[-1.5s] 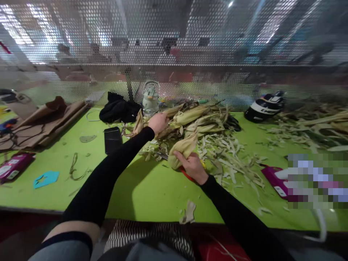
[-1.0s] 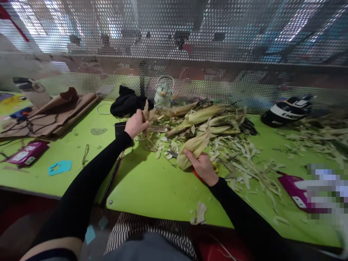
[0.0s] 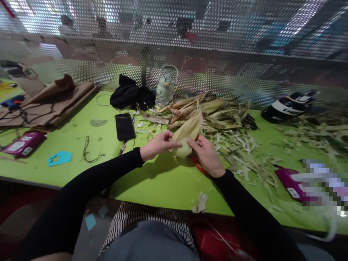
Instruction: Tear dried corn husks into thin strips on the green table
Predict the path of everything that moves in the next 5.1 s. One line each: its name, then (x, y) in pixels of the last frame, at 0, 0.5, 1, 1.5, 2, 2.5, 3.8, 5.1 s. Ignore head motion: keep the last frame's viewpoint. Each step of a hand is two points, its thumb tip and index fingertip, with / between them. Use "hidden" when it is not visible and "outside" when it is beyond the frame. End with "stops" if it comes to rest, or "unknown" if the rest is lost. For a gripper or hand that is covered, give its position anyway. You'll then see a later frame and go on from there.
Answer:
pale yellow-green corn husk: (186, 136) (181, 141) (173, 135) (175, 140) (174, 149) (174, 150) (168, 146) (175, 152)
left hand: (185, 144)/(173, 141) (173, 135)/(169, 143) (175, 143)/(178, 143) (174, 141)/(174, 145) (175, 149)/(174, 149) (174, 150)/(171, 152) (171, 140)/(170, 147) (175, 147)/(175, 155)
right hand: (186, 139)/(185, 137) (181, 140)/(181, 141) (183, 143)/(179, 139) (175, 146)/(178, 145) (174, 148)/(176, 150) (173, 150)/(174, 150) (186, 145)/(180, 145) (172, 151)/(179, 146)

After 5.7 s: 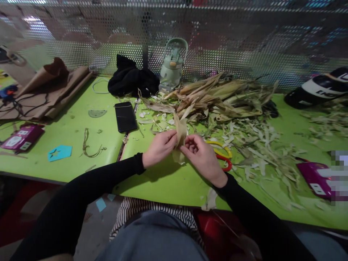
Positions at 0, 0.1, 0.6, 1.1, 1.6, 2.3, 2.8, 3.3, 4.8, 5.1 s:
pale yellow-green corn husk: (180, 139) (181, 138) (183, 139) (182, 139) (184, 154) (191, 155) (184, 148) (185, 147) (189, 150) (189, 152)
left hand: (178, 134)/(178, 143) (179, 134)/(181, 142) (181, 133)/(186, 141) unknown
right hand: (178, 144)/(185, 144) (180, 143)/(186, 144) (181, 144)/(187, 146) (179, 147)/(186, 149) (193, 137)/(191, 130) (210, 127)/(205, 143) (191, 138)/(194, 137) (187, 143)/(187, 139) (200, 132)/(199, 140) (201, 130)/(208, 133)

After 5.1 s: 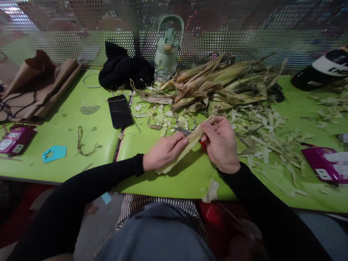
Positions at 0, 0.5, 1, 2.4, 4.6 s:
pale yellow-green corn husk: (188, 144) (186, 143) (187, 144) (182, 136) (175, 131)
left hand: (189, 139)/(180, 148) (189, 138)/(181, 147) (188, 137)/(179, 148) (179, 138)/(173, 142) (178, 132)/(173, 136)
right hand: (200, 120)/(209, 123) (206, 116)/(209, 123) (207, 117)/(208, 124) (177, 137)/(185, 141) unknown

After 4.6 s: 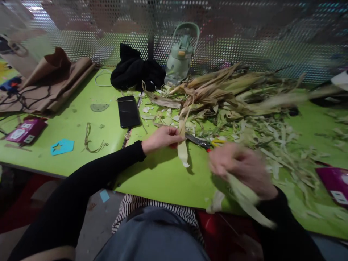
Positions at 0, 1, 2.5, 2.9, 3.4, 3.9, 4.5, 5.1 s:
pale yellow-green corn husk: (182, 136) (192, 150) (189, 157) (191, 155) (193, 158) (196, 146) (195, 148) (194, 148)
left hand: (185, 138)/(180, 141) (188, 143)/(183, 152) (192, 156)/(184, 158) (193, 157)/(194, 163) (192, 166)/(191, 170) (193, 150)/(193, 158) (197, 151)/(193, 163) (193, 149)/(188, 160)

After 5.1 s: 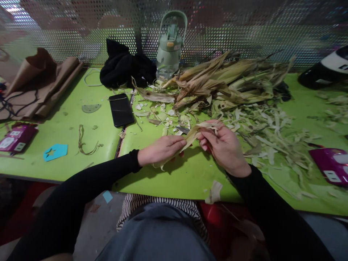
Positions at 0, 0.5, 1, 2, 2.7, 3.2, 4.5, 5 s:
pale yellow-green corn husk: (189, 141) (189, 144) (190, 147) (189, 142) (139, 107) (135, 102) (151, 123) (157, 128)
left hand: (188, 141)/(183, 153) (186, 145)/(180, 153) (188, 146)/(183, 154) (187, 143)/(182, 150) (146, 92)/(144, 99) (140, 85)/(140, 93) (157, 104)/(158, 110) (168, 108)/(168, 116)
right hand: (199, 127)/(198, 127) (190, 136)/(189, 132) (193, 138)/(193, 140) (186, 142)/(190, 143) (221, 116)/(222, 117) (193, 126)/(200, 127) (215, 69)/(227, 63) (181, 102)/(189, 98)

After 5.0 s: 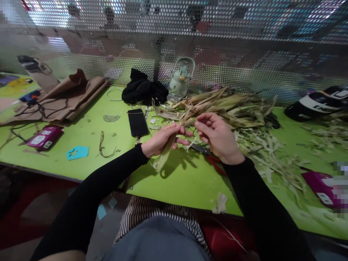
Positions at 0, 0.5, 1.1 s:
pale yellow-green corn husk: (171, 140) (174, 133) (194, 151)
left hand: (182, 125)/(182, 132) (178, 128)/(181, 134) (190, 151)/(187, 157)
right hand: (194, 122)/(199, 119) (189, 133)/(190, 140) (199, 123)/(199, 130)

